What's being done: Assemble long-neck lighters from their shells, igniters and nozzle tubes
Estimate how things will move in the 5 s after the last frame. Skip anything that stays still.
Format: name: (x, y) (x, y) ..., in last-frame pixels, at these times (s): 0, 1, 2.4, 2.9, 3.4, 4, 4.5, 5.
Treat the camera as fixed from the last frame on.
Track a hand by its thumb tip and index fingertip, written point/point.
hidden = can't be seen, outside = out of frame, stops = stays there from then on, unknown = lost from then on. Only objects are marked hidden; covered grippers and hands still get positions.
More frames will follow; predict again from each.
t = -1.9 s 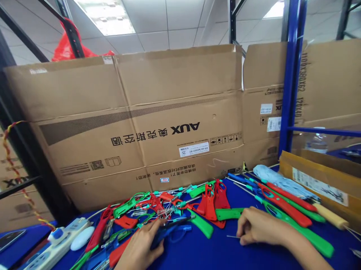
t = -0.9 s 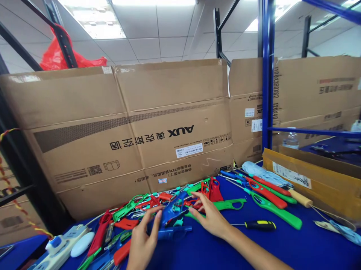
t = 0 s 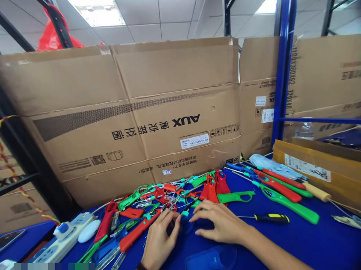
red lighter shell half: (137, 231) (137, 231) (154, 218) (160, 219) (163, 213) (167, 216) (180, 219) (179, 220)
black igniter with white wires: hidden (186, 216) (195, 207) (199, 196) (194, 212) (200, 196) (185, 226) (187, 224)
left hand: (181, 218)/(183, 221) (174, 218)/(176, 220) (160, 217)/(162, 209) (160, 211)/(152, 228) (163, 208)/(157, 224) (167, 207)/(160, 227) (183, 218)/(172, 236) (180, 214)/(171, 234)
right hand: (197, 235)/(190, 223) (198, 221)/(199, 226) (205, 199)/(202, 201) (212, 182)/(208, 179) (202, 197)/(200, 197) (211, 184)/(211, 186) (188, 235)/(180, 219) (189, 220)/(190, 232)

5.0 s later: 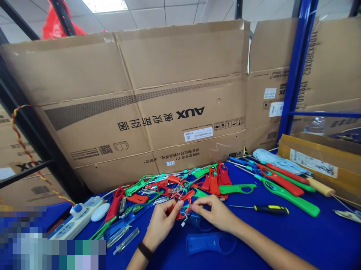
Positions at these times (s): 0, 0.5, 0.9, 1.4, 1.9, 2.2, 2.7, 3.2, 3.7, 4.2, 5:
blue lighter shell half: (212, 244) (212, 244) (212, 244) (212, 244) (212, 244) (212, 244) (212, 244) (212, 244) (212, 244) (212, 244) (225, 242)
blue lighter shell half: (197, 222) (197, 222) (197, 222) (197, 222) (198, 224) (194, 222) (193, 226) (193, 226) (193, 226) (193, 226) (184, 231)
red lighter shell half: (182, 205) (184, 203) (185, 204) (181, 208) (146, 231) (145, 235) (145, 235) (145, 235) (145, 235) (165, 210) (173, 199)
black igniter with white wires: (189, 210) (192, 208) (194, 209) (193, 205) (201, 187) (197, 200) (204, 189) (202, 209) (201, 198) (214, 179) (257, 166)
left hand: (182, 201)/(173, 217) (182, 205)/(182, 208) (184, 206)/(183, 207) (182, 205)/(182, 201) (189, 219)/(188, 211) (187, 216)/(186, 220) (181, 205)/(185, 202) (176, 201)/(178, 199) (172, 196)/(176, 188) (168, 194)/(170, 193) (230, 219)/(227, 206)
right hand: (190, 206)/(191, 217) (192, 200)/(196, 214) (194, 198)/(193, 208) (194, 197)/(193, 205) (203, 184)/(203, 190) (201, 203)/(198, 204) (206, 194)/(205, 189) (213, 221)/(208, 211) (207, 193)/(208, 193) (226, 164)/(220, 161) (258, 147)/(252, 152)

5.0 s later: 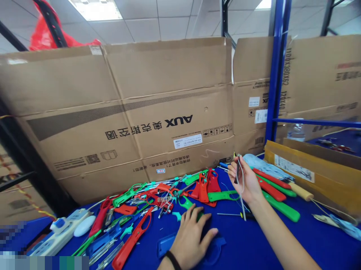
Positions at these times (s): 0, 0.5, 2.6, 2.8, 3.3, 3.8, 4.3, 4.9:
blue lighter shell half: (210, 254) (199, 257) hidden hidden hidden hidden hidden hidden
blue lighter shell half: (168, 245) (186, 236) (186, 236) (186, 236) (186, 236) (186, 236) (186, 236) hidden
black igniter with white wires: (239, 174) (226, 180) (221, 178) (221, 180) (221, 180) (220, 180) (227, 184) (229, 185)
metal nozzle tube with green collar: hidden hidden (174, 180) (178, 180) (172, 177) (155, 170) (190, 173) (188, 181)
left hand: (215, 228)/(214, 214) (175, 224)/(172, 209) (167, 183)/(166, 178) (172, 183)/(171, 178) (166, 178)/(166, 175) (145, 170)/(142, 181) (182, 174)/(182, 176) (171, 182)/(170, 178)
right hand: (239, 156)/(235, 160) (223, 163)/(221, 168) (219, 166)/(216, 172) (220, 166)/(217, 171) (219, 165)/(216, 172) (218, 166)/(216, 172) (224, 169)/(221, 176) (228, 171)/(224, 177)

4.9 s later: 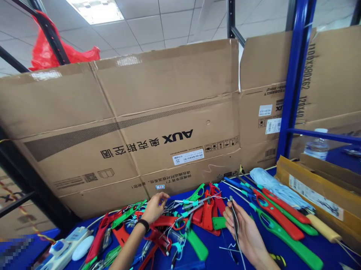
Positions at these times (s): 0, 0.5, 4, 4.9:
black igniter with white wires: (235, 221) (237, 221) (289, 260) (214, 216)
metal nozzle tube with green collar: hidden hidden (197, 200) (172, 244)
left hand: (171, 201)/(171, 196) (173, 207)/(173, 210) (188, 195)/(185, 202) unknown
right hand: (233, 203)/(229, 207) (233, 202)/(229, 207) (300, 242)/(288, 241) (212, 216)/(212, 211)

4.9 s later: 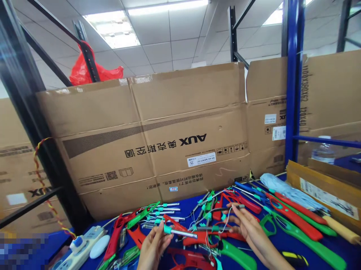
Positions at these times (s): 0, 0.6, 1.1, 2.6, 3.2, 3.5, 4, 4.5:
black igniter with white wires: (232, 209) (219, 211) (200, 210) (208, 239) (208, 237) (208, 236) (210, 235) (213, 232)
metal nozzle tube with green collar: (192, 238) outside (187, 256) (184, 263) (186, 268) (183, 261) (186, 267) (177, 265)
right hand: (232, 209)/(229, 206) (235, 216)/(230, 209) (211, 218)/(207, 209) (215, 218)/(216, 224) (210, 228)/(208, 226) (204, 250)/(199, 237) (205, 245)/(204, 236) (210, 230)/(210, 222)

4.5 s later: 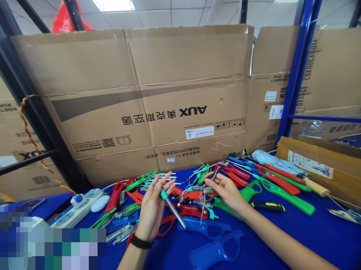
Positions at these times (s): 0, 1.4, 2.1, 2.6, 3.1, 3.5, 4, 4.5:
black igniter with white wires: (208, 184) (197, 207) (197, 206) (197, 209) (192, 238) stops
metal nozzle tube with green collar: (173, 209) (171, 207) (166, 179) (170, 184) (163, 181) (164, 180) (167, 179) (168, 178)
left hand: (164, 182)/(161, 173) (171, 183)/(172, 172) (168, 182)/(166, 174) (165, 180)/(170, 180) (180, 191)/(170, 188) (175, 187)/(174, 183) (177, 186)/(177, 182) (178, 188)/(178, 183)
right hand: (205, 180)/(204, 178) (195, 206)/(188, 208) (196, 203)/(189, 202) (195, 206)/(188, 207) (192, 246)/(181, 250) (190, 245)/(180, 250) (192, 248)/(180, 253) (193, 246)/(180, 248)

